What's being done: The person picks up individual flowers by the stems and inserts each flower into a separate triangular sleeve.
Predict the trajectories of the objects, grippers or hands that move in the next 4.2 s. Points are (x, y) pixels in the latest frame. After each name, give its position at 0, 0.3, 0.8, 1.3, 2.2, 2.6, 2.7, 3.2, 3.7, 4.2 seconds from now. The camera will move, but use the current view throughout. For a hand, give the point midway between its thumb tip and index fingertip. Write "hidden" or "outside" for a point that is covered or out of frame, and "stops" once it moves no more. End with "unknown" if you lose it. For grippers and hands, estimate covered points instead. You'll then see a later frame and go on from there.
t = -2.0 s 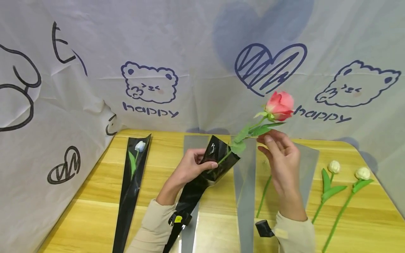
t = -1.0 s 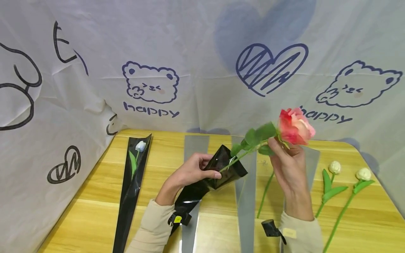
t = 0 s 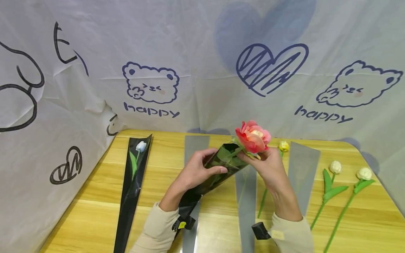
pink rose: (241, 150) (241, 153) (252, 152) (246, 159) (230, 142) (229, 138) (230, 139) (243, 153) (235, 160) (232, 168)
black triangular sleeve: (205, 185) (206, 185) (204, 186) (206, 188) (205, 181) (217, 184) (216, 186) (211, 191) (210, 194) (210, 196)
left hand: (224, 161) (225, 163) (222, 170) (226, 171) (219, 156) (223, 152) (224, 151) (230, 159) (231, 159) (233, 162)
right hand: (238, 146) (238, 148) (251, 146) (249, 151) (245, 148) (241, 145) (242, 143) (260, 132) (251, 141) (248, 150)

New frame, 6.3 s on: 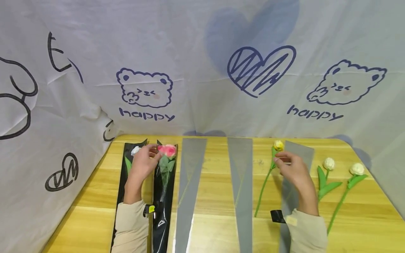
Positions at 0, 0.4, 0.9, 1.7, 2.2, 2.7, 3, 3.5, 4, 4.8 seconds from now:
yellow tulip: (268, 176) (270, 176) (269, 176) (273, 173) (270, 173) (265, 167) (265, 160) (264, 151) (278, 137) (255, 136)
gray translucent triangular sleeve: (189, 186) (189, 190) (199, 191) (190, 189) (194, 184) (197, 182) (200, 185) stops
left hand: (169, 150) (196, 168) (198, 168) (196, 167) (198, 159) (198, 156) (195, 150) (200, 152) (207, 160) (213, 161)
right hand: (270, 155) (268, 164) (267, 167) (270, 169) (265, 164) (261, 158) (262, 155) (261, 149) (274, 136) (253, 137)

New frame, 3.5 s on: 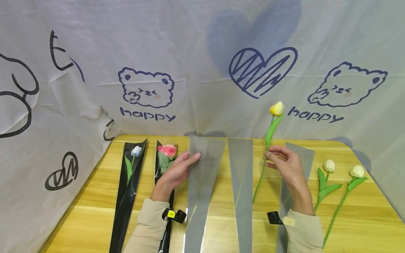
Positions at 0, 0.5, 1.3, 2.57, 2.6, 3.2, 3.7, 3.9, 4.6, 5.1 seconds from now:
yellow tulip: (266, 151) (282, 137) (260, 136) (229, 151) (229, 151) (235, 155) (229, 160) (228, 163) (225, 167) (217, 161)
gray translucent triangular sleeve: (201, 186) (202, 189) (202, 188) (201, 185) (201, 185) (201, 186) (204, 191) (206, 190) (208, 191) (205, 189)
left hand: (201, 153) (208, 161) (214, 162) (216, 159) (216, 159) (219, 162) (222, 160) (223, 161) (225, 163) (218, 157)
right hand: (261, 150) (275, 137) (254, 138) (242, 144) (245, 143) (251, 139) (239, 147) (238, 151) (232, 156) (235, 155)

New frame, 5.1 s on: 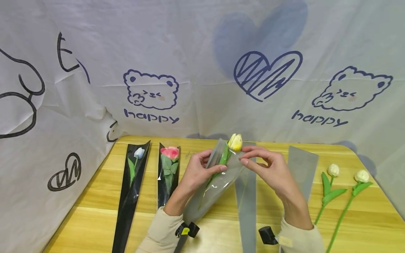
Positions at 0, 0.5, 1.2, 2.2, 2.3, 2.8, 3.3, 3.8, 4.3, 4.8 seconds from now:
yellow tulip: (221, 164) (224, 168) (234, 156) (218, 152) (221, 152) (219, 152) (220, 154) (231, 147) (217, 163) (215, 164)
gray translucent triangular sleeve: (209, 192) (209, 197) (233, 185) hidden hidden (213, 174) (216, 169) (232, 174) (219, 189) (221, 192)
left hand: (222, 159) (224, 158) (217, 151) (209, 148) (209, 147) (207, 138) (214, 150) (223, 169) (205, 176) (209, 171)
right hand: (239, 158) (241, 153) (245, 150) (240, 149) (242, 148) (241, 140) (244, 141) (265, 137) (332, 163) (323, 194)

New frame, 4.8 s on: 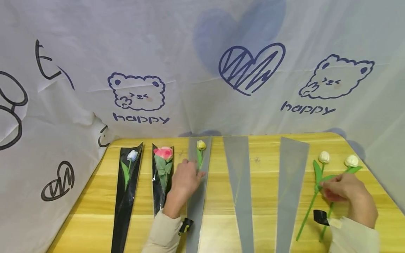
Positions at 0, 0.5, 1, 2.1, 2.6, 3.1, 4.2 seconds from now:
gray translucent triangular sleeve: (198, 191) (192, 176) stops
white tulip with two leaves: (317, 190) (315, 190) (312, 187) (305, 170) (305, 164) (301, 158) (314, 129)
gray translucent triangular sleeve: (240, 187) (241, 187) (228, 187) (218, 182) (218, 185) (218, 184) (215, 187)
left hand: (202, 168) (232, 160) (232, 160) (218, 156) (217, 153) (216, 153) (223, 162)
right hand: (313, 183) (306, 189) (304, 186) (297, 167) (295, 161) (293, 156) (300, 133)

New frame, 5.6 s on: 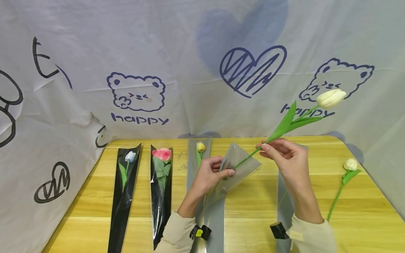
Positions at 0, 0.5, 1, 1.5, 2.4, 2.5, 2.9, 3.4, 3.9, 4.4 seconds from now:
white tulip with two leaves: (271, 140) (261, 148) (252, 156) (250, 154) (248, 166) (246, 168) (243, 175) (243, 178) (246, 177) (246, 176)
left hand: (230, 167) (235, 168) (238, 171) (236, 169) (237, 171) (237, 171) (235, 168) (237, 167) (242, 176) (242, 172)
right hand: (259, 144) (248, 155) (241, 166) (254, 154) (262, 147) (259, 149) (255, 155) (255, 158) (260, 157) (266, 153)

